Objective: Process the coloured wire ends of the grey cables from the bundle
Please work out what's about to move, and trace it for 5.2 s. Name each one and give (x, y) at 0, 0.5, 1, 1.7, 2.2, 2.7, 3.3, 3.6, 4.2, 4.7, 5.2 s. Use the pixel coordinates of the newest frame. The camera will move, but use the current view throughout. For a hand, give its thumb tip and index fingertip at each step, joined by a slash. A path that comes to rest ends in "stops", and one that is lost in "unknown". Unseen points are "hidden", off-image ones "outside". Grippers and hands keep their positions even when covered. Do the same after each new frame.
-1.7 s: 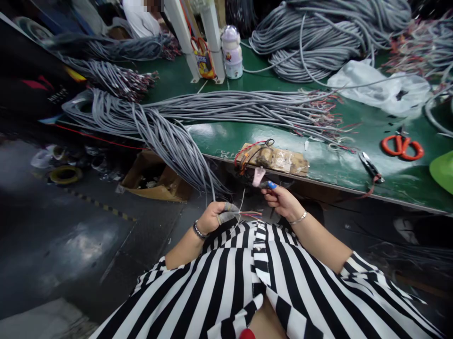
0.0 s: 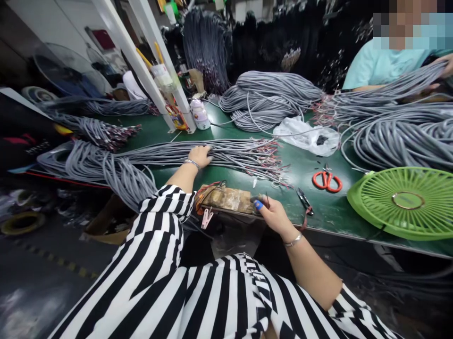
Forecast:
grey cable with coloured wire ends: hidden hidden (208, 170) (177, 264) (154, 268) (149, 274) (155, 264) (154, 253) (159, 251) (161, 248) (160, 243)
thin black stick: (268, 200) (268, 199) (272, 197) (272, 199) (272, 201) (218, 238) hidden hidden hidden (216, 243) (237, 222)
left hand: (213, 158)/(210, 149) (209, 159)/(210, 148) (212, 175)/(212, 170) (184, 269)/(183, 258) (187, 262)/(196, 264) (184, 270)/(185, 275) (194, 247)/(198, 242) (187, 247)/(190, 248) (164, 267)/(172, 266) (183, 266)/(188, 261) (181, 255)/(187, 254)
right hand: (255, 203)/(252, 205) (255, 204)/(252, 203) (256, 203)/(255, 199) (256, 202)/(257, 203) (256, 203)/(256, 200) (201, 246)/(207, 247) (201, 257)/(210, 266) (196, 265)/(201, 270) (179, 263)/(178, 268) (201, 250)/(214, 264) (222, 219)/(225, 226)

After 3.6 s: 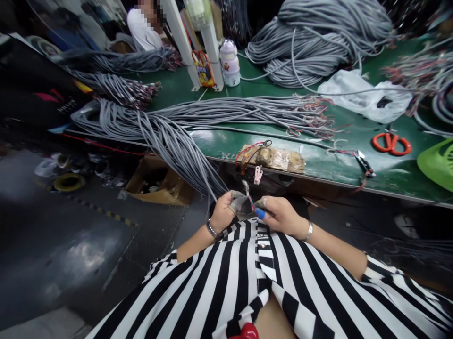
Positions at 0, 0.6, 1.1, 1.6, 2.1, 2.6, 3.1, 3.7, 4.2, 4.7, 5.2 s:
grey cable with coloured wire ends: (215, 201) (217, 200) (217, 198) (216, 193) (224, 186) (222, 190) (221, 194) (220, 191) (221, 191) (225, 187) hidden
grey cable with coloured wire ends: (237, 130) (237, 130) (237, 130) (237, 130) (237, 130) (237, 130) (237, 130) (237, 130) (237, 130) (237, 130) (258, 134)
thin black stick: hidden hidden (271, 196) (288, 179) (276, 174) hidden hidden hidden hidden (314, 178) hidden
left hand: (245, 198)/(242, 200) (227, 212)/(228, 213) (241, 213)/(241, 211) (240, 204)/(240, 204) (247, 183)/(247, 184) (251, 187)/(249, 189) (247, 202)/(246, 203) (248, 188)/(247, 190) (250, 193)/(249, 194) (241, 196)/(243, 193) (260, 137)/(265, 130)
right hand: (259, 211)/(262, 216) (239, 210)/(237, 214) (259, 200)/(267, 214) (272, 175)/(271, 184) (262, 169)/(262, 180) (261, 164)/(253, 178) (268, 168)/(262, 183) (261, 166)/(257, 179) (264, 166)/(257, 179) (291, 171)/(287, 175) unknown

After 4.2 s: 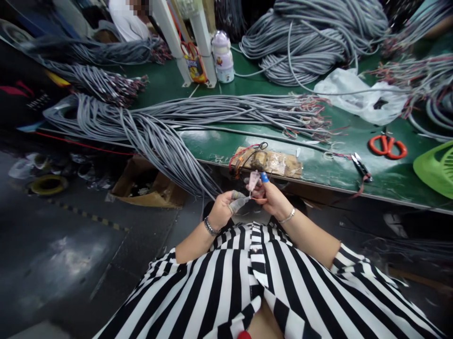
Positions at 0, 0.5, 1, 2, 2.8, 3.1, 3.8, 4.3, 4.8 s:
grey cable with coloured wire ends: (232, 131) (232, 131) (253, 135) (221, 213) (202, 223) (203, 221) (206, 226) (202, 208) (202, 219)
thin black stick: hidden (314, 186) hidden hidden (264, 198) hidden hidden hidden hidden
left hand: (245, 201)/(245, 201) (236, 203)/(238, 199) (255, 139)/(261, 131) (258, 225)/(252, 230) (237, 222)/(234, 225) (234, 203)/(232, 212) (242, 214)/(238, 212) (206, 196)/(212, 206) (208, 209)/(215, 219)
right hand: (261, 172)/(253, 185) (290, 178)/(285, 182) unknown

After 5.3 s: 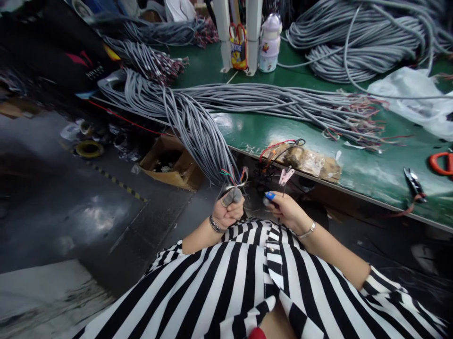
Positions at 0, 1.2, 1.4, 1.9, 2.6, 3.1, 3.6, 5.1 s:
grey cable with coloured wire ends: (229, 198) (229, 198) (231, 200) (230, 192) (240, 184) (241, 188) (235, 195) (237, 194)
thin black stick: (283, 192) hidden hidden (302, 192) hidden hidden hidden hidden
left hand: (236, 192)/(236, 203) (235, 190)/(236, 202) (239, 191)/(239, 203) (256, 213)/(257, 212) (272, 188)/(271, 184) (276, 191)/(275, 188) (265, 212)/(265, 210) (270, 202)/(269, 198)
right hand: (265, 193)/(270, 204) (262, 201)/(267, 208) (256, 204)/(252, 195) (286, 192)/(287, 199) (294, 165)/(287, 182) (298, 166)/(285, 182) (302, 172)/(288, 186) (296, 164)/(282, 177)

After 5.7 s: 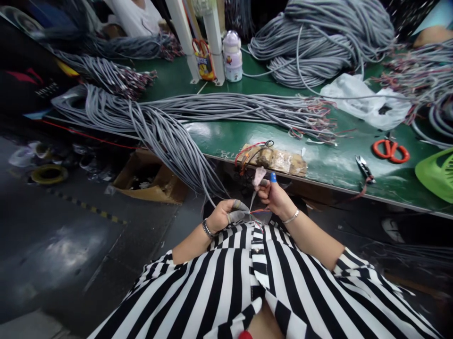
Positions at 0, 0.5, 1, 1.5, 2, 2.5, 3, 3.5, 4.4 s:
grey cable with coloured wire ends: (214, 205) (208, 210) (209, 207) (205, 189) (213, 189) (217, 188) (215, 194) (210, 203) (213, 172)
thin black stick: hidden hidden hidden (286, 186) hidden hidden hidden hidden (336, 157)
left hand: (245, 214)/(246, 213) (241, 208)/(240, 209) (246, 213)/(245, 221) (242, 197)/(245, 192) (250, 191)/(251, 190) (254, 190)/(253, 191) (248, 201)/(248, 201) (240, 214)/(242, 213) (225, 166)/(228, 162)
right hand: (272, 170)/(259, 185) (254, 224)/(250, 202) (261, 215)/(255, 214) (276, 180)/(271, 192) (264, 167)/(259, 179) (263, 168)/(259, 177) (273, 170)/(263, 184) (270, 177)/(262, 191) (313, 148)/(306, 157)

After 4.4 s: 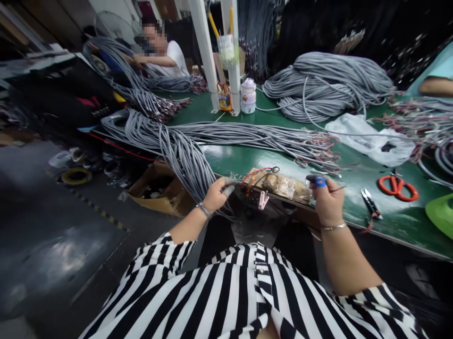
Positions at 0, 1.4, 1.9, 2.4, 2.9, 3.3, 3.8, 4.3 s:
grey cable with coloured wire ends: hidden (265, 200) (203, 218) (218, 225) (221, 225) (220, 214) (222, 221) (223, 218)
thin black stick: (337, 189) (341, 185) (334, 197) (279, 219) (272, 218) (266, 216) (258, 215) (266, 215)
left hand: (233, 187)/(235, 183) (280, 217)/(280, 211) (226, 227)/(231, 227) (250, 233)/(249, 232) (253, 218)/(250, 220) (235, 213)/(235, 218) (232, 224)/(231, 227) (247, 245)/(247, 244)
right hand: (315, 179)/(309, 185) (316, 178)/(311, 181) (307, 191)/(301, 189) (257, 221)/(259, 220) (259, 236)/(253, 233) (249, 249)/(242, 248) (236, 221)/(238, 220) (250, 216)/(259, 224)

